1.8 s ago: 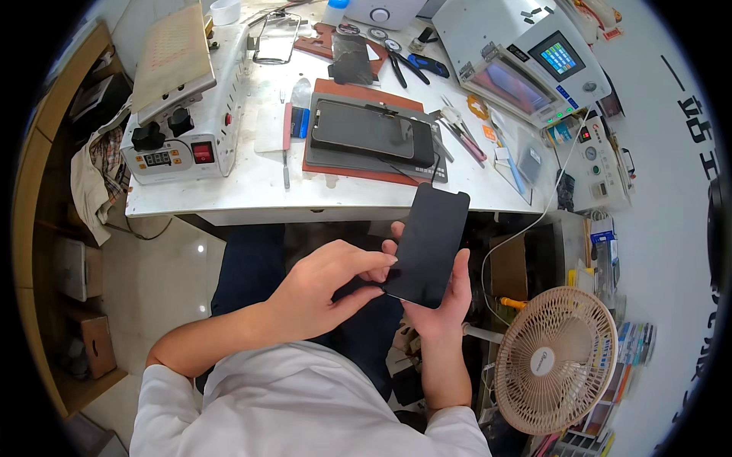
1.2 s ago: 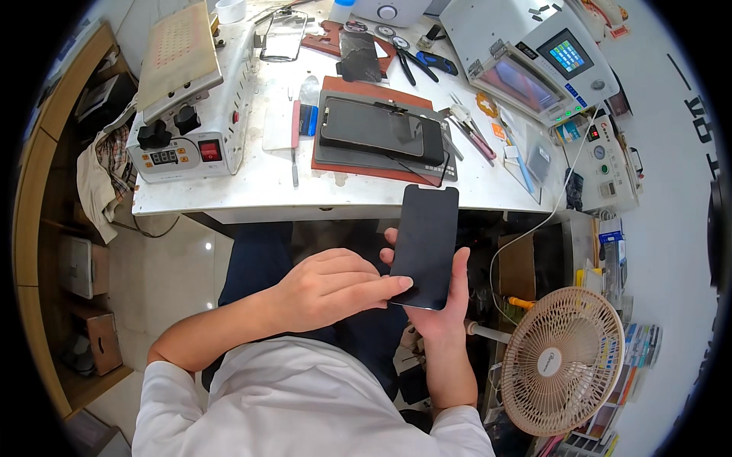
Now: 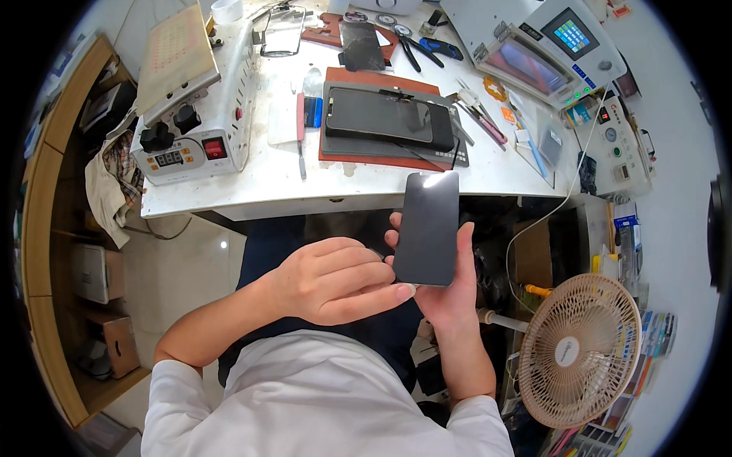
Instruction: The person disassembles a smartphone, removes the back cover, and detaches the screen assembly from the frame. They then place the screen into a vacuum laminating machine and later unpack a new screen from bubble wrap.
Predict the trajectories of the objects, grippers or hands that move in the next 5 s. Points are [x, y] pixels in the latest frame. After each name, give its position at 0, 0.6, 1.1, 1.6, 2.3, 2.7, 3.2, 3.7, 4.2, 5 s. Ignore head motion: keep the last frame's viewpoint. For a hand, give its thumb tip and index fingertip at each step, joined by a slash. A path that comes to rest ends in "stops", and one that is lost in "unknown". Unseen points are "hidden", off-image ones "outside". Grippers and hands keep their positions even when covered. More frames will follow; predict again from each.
black phone display panel: [428, 228] [426, 231] [421, 238] [413, 246] [413, 259] [415, 261] [433, 265] [441, 285] [467, 298] [464, 305]
clear protective film: [428, 228] [426, 232] [421, 238] [413, 250] [414, 259] [418, 241] [442, 236] [456, 227] [506, 239] [502, 224]
left hand: [384, 287]/[403, 283] [382, 278]/[401, 263] [378, 284]/[394, 278] [376, 293]/[392, 292] [372, 261]/[381, 255] [377, 230]/[376, 212] [401, 210]/[409, 184] [422, 176]/[428, 143] [502, 192]/[509, 174] [507, 170]/[515, 154]
right hand: [475, 223]/[411, 208] [471, 226]/[410, 211] [456, 236]/[407, 221] [452, 248]/[399, 231] [459, 270]/[394, 235] [464, 273]/[397, 239] [475, 277]/[412, 238] [479, 298]/[421, 260] [494, 313]/[454, 285] [490, 312]/[452, 294]

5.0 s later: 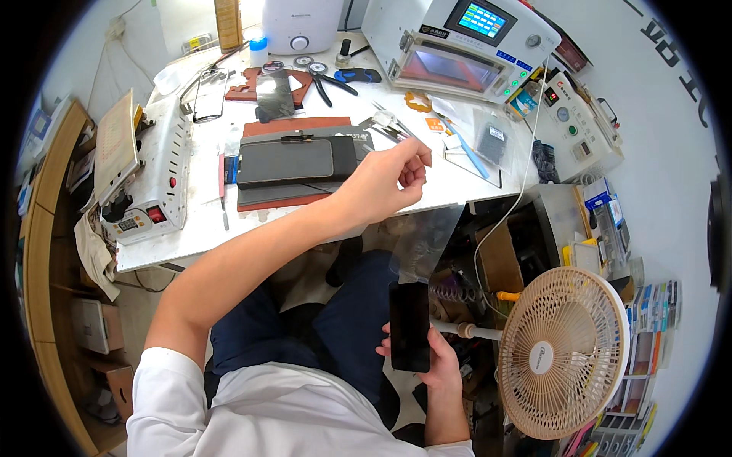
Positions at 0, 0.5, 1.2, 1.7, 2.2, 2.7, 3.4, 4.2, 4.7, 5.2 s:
black phone display panel: [409, 327] [422, 327] [449, 293] [376, 142] [342, 109] [325, 76] [333, 81] [325, 91] [326, 86] [332, 83]
clear protective film: [424, 240] [464, 129] hidden hidden hidden hidden hidden hidden hidden hidden
left hand: [420, 184]/[425, 165] [430, 103]/[428, 95] [319, 170]/[328, 140] [249, 217]/[214, 153] [266, 207]/[237, 127] [262, 201]/[239, 120] [261, 207]/[241, 123] [256, 208]/[238, 127] [251, 201]/[224, 144] [222, 171]/[219, 175]
right hand: [436, 331]/[398, 317] [451, 330]/[409, 318] [472, 310]/[434, 279] [375, 180]/[387, 129] [345, 141]/[353, 97] [329, 106]/[333, 65] [338, 111]/[342, 70] [333, 119]/[336, 76] [335, 116]/[339, 73] [339, 112]/[344, 67]

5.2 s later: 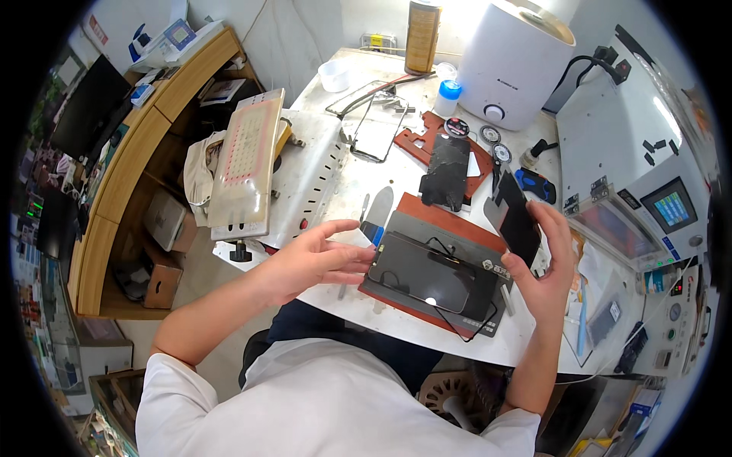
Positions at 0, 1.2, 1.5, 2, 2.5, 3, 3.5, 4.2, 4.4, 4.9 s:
black phone display panel: [512, 218] [515, 216] [514, 216] [514, 216] [514, 216] [508, 220] [450, 252] [461, 278] [403, 302] [412, 293]
phone front glass with black rim: [421, 274] [421, 274] [421, 274] [429, 277] [423, 283] [411, 285] [403, 288] [401, 275] [399, 263] [395, 267]
left hand: [360, 249]/[355, 228] [370, 295]/[382, 221] [380, 294]/[391, 235] [379, 292]/[394, 236] [378, 303]/[385, 244] [360, 309]/[374, 225] [360, 308]/[375, 238] [367, 309]/[385, 246] stops

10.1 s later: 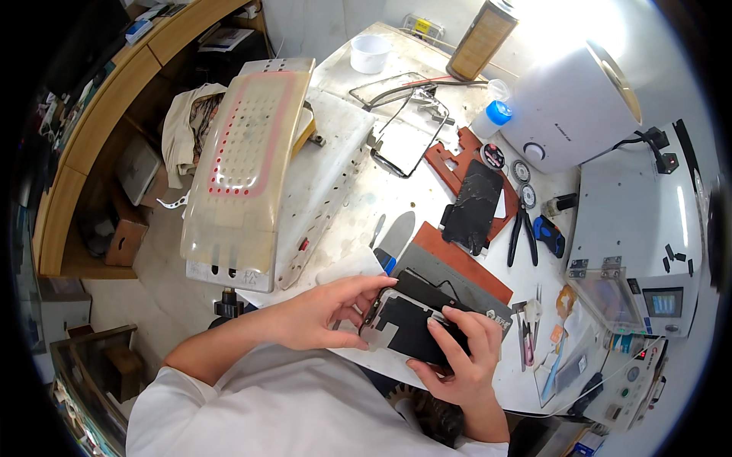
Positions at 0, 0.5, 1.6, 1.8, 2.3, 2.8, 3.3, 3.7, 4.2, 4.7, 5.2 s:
black phone display panel: [415, 329] [416, 331] [418, 331] [419, 331] [420, 330] [419, 331] [410, 350] [415, 339] [418, 334] stops
right hand: [415, 359]/[432, 327] [414, 361]/[434, 327] [418, 359]/[437, 325] [419, 359]/[436, 325] [419, 359]/[438, 325] [419, 360]/[438, 326] [407, 375]/[427, 340] [412, 369]/[432, 331] [417, 363]/[437, 327] stops

